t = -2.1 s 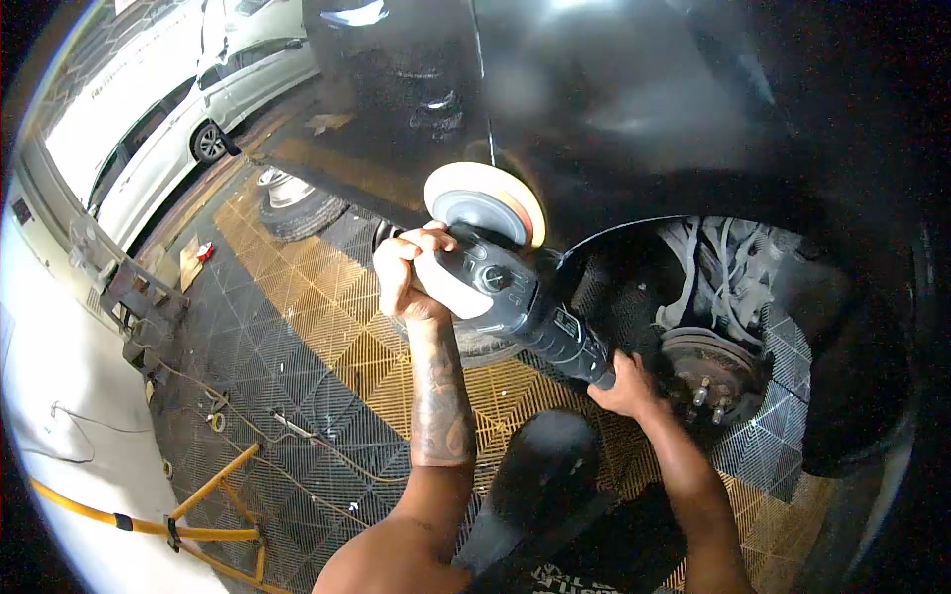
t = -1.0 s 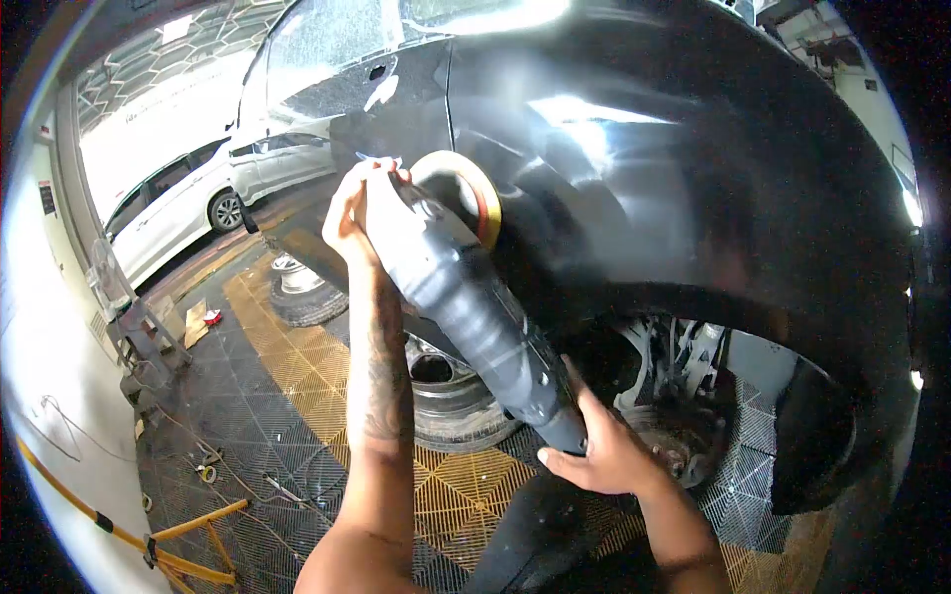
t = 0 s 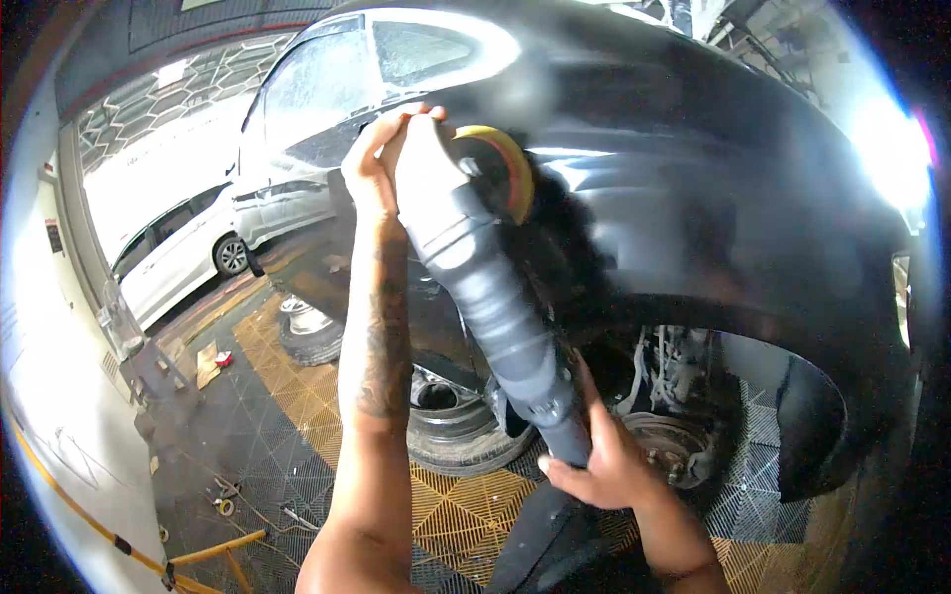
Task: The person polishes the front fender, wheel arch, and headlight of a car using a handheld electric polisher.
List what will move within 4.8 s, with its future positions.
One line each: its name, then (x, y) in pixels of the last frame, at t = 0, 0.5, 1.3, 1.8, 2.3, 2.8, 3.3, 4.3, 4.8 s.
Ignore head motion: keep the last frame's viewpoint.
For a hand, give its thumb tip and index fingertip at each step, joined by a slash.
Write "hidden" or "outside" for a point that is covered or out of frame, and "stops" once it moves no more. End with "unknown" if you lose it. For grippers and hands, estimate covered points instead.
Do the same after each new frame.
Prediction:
electric polisher with yellow pad: (483, 278) (536, 269) (631, 302) (544, 330) (610, 343) (570, 364) (579, 392) (626, 356) (605, 375)
left hand: (389, 117)/(418, 105) (462, 87)/(496, 80) (610, 90)/(644, 113) (450, 167)/(497, 159) (583, 164)/(618, 162) (486, 214)/(537, 207) (515, 259)/(565, 249) (635, 176)/(671, 191) (552, 223)/(605, 221)
right hand: (543, 463)/(580, 356) (561, 473)/(594, 400) (580, 517)/(619, 451) (567, 521)/(606, 435) (589, 538)/(630, 459) (587, 539)/(622, 458) (590, 548)/(634, 473) (568, 539)/(613, 477) (595, 542)/(641, 466)

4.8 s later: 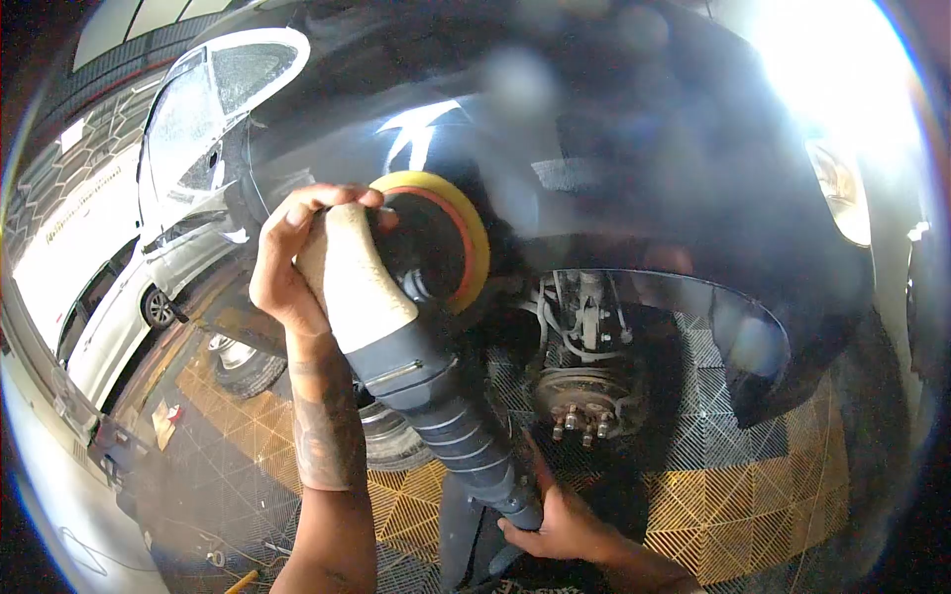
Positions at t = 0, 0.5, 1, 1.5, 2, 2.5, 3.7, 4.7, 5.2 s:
electric polisher with yellow pad: (413, 350) (409, 328) (387, 343) (386, 335) (414, 342) (374, 350) (367, 330) (326, 293) (372, 272)
left hand: (281, 215)/(343, 192) (275, 173)/(335, 150) (250, 214)/(301, 188) (253, 207)/(306, 180) (276, 201)/(338, 171) (247, 242)/(289, 216) (241, 211)/(287, 183) (209, 193)/(245, 162) (244, 122)/(301, 94)
right hand: (501, 522)/(527, 434) (504, 532)/(519, 433) (489, 525)/(505, 431) (486, 517)/(506, 428) (495, 525)/(515, 440) (486, 521)/(499, 431) (471, 506)/(484, 423) (455, 475)/(462, 370) (487, 488)/(502, 385)

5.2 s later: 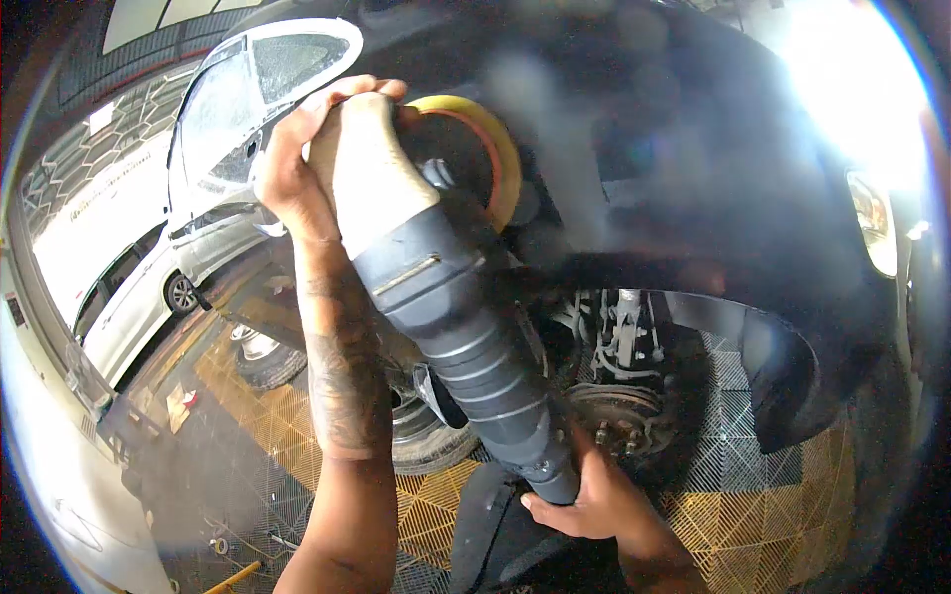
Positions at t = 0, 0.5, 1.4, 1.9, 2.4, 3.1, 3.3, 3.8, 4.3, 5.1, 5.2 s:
electric polisher with yellow pad: (435, 279) (384, 298) (652, 274) (621, 282) (393, 293) (492, 311) (630, 312) (694, 301) (400, 132) (612, 22) (525, 26)
left hand: (304, 107)/(366, 84) (262, 167)/(310, 139) (640, 1)/(654, 18) (597, 19)/(628, 42) (274, 152)/(315, 130) (373, 108)/(443, 98) (603, 48)/(633, 60) (729, 84)/(722, 71) (305, 0)/(354, 9) outside outside
right hand: (526, 503)/(548, 400) (498, 491)/(515, 394) (594, 533)/(617, 478) (578, 521)/(601, 475) (493, 492)/(508, 412) (538, 525)/(555, 469) (579, 542)/(598, 503) (598, 537)/(619, 503) (501, 470)/(527, 330) (798, 227)/(751, 273) (671, 182)/(675, 255)

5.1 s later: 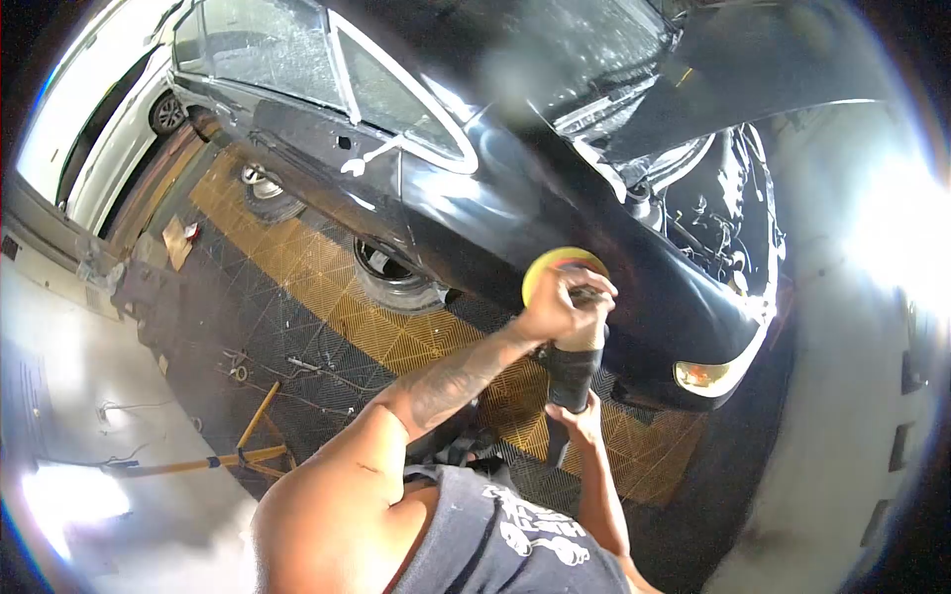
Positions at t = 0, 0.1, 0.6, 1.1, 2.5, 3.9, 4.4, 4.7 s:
electric polisher with yellow pad: (575, 330) (546, 321) (496, 236) (524, 191) (626, 255) (637, 267) (688, 306) (683, 309)
left hand: (605, 304)/(610, 292) (561, 275)/(565, 265) (483, 192)/(485, 180) (527, 136)/(527, 106) (622, 177)/(627, 171) (637, 185)/(645, 183) (710, 251)/(714, 234) (699, 234)/(703, 235)
right hand: (549, 408)/(559, 390) (535, 390)/(549, 371) (501, 320)/(524, 298) (526, 293)/(534, 263) (636, 339)/(620, 315) (644, 353)/(625, 330) (683, 382)/(659, 363) (681, 410)/(665, 369)

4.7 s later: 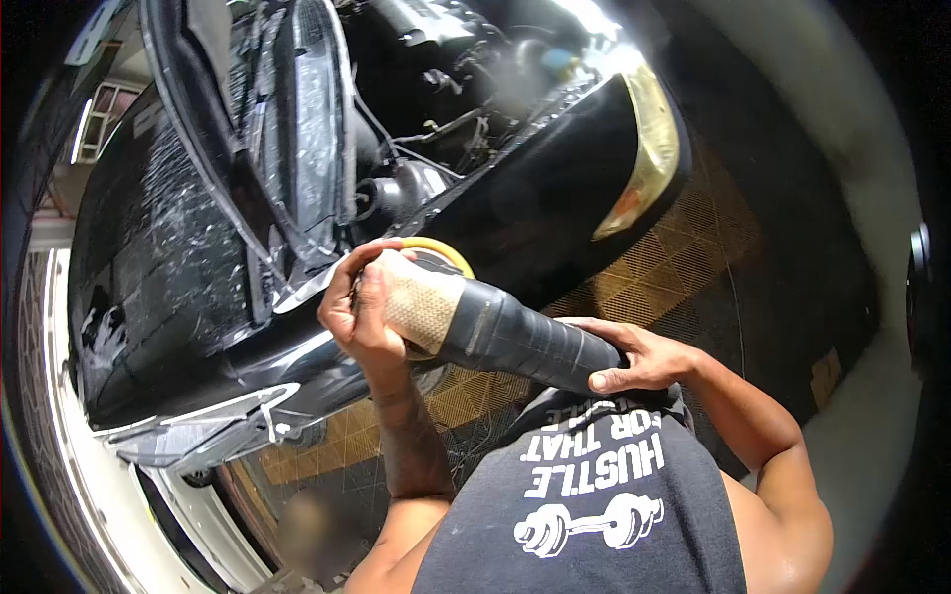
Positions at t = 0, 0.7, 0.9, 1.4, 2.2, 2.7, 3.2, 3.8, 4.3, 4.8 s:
electric polisher with yellow pad: (473, 321) (606, 201) (644, 166) (630, 163) (667, 138) (678, 103) (671, 113) (672, 115) (667, 134) (628, 161)
left hand: (374, 267)/(387, 241) (513, 130)/(523, 117) (582, 88)/(585, 80) (566, 94)/(562, 86) (610, 61)/(612, 61) (637, 35)/(636, 37) (617, 42)/(620, 42) (630, 48)/(629, 46) (621, 56)/(625, 56) (558, 92)/(556, 83)
right hand: (595, 387)/(562, 320) (716, 304)/(702, 274) (736, 278)/(721, 257) (735, 258)/(716, 246) (744, 241)/(736, 233) (744, 206)/(742, 205) (743, 220)/(737, 215) (744, 224)/(737, 220) (741, 239)/(734, 232) (729, 253)/(713, 237)

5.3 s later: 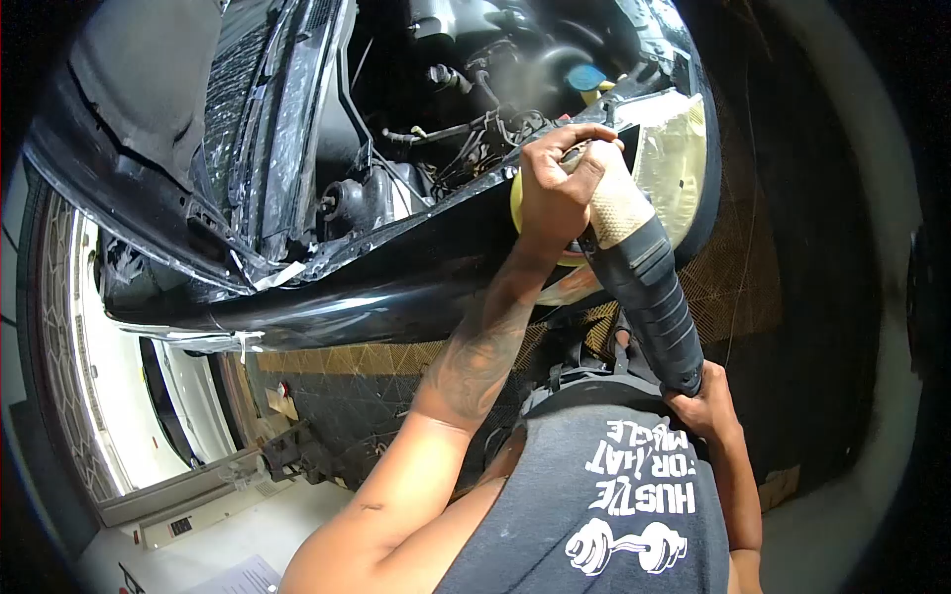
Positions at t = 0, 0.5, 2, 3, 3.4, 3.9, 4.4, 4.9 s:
electric polisher with yellow pad: (629, 257) (517, 295) (587, 270) (632, 249) (495, 303) (509, 321) (687, 202) (714, 195)
left hand: (597, 151)/(610, 143) (415, 235)/(436, 202) (519, 184)/(535, 161) (611, 144)/(620, 135) (410, 222)/(429, 201) (393, 284)/(404, 251) (645, 131)/(642, 114) (704, 136)/(696, 122)
right hand: (666, 395)/(670, 376) (626, 403)/(629, 369) (660, 393)/(658, 368) (668, 387)/(671, 374) (586, 419)/(586, 395) (635, 391)/(632, 351) (750, 298)/(749, 285) (759, 293)/(753, 284)

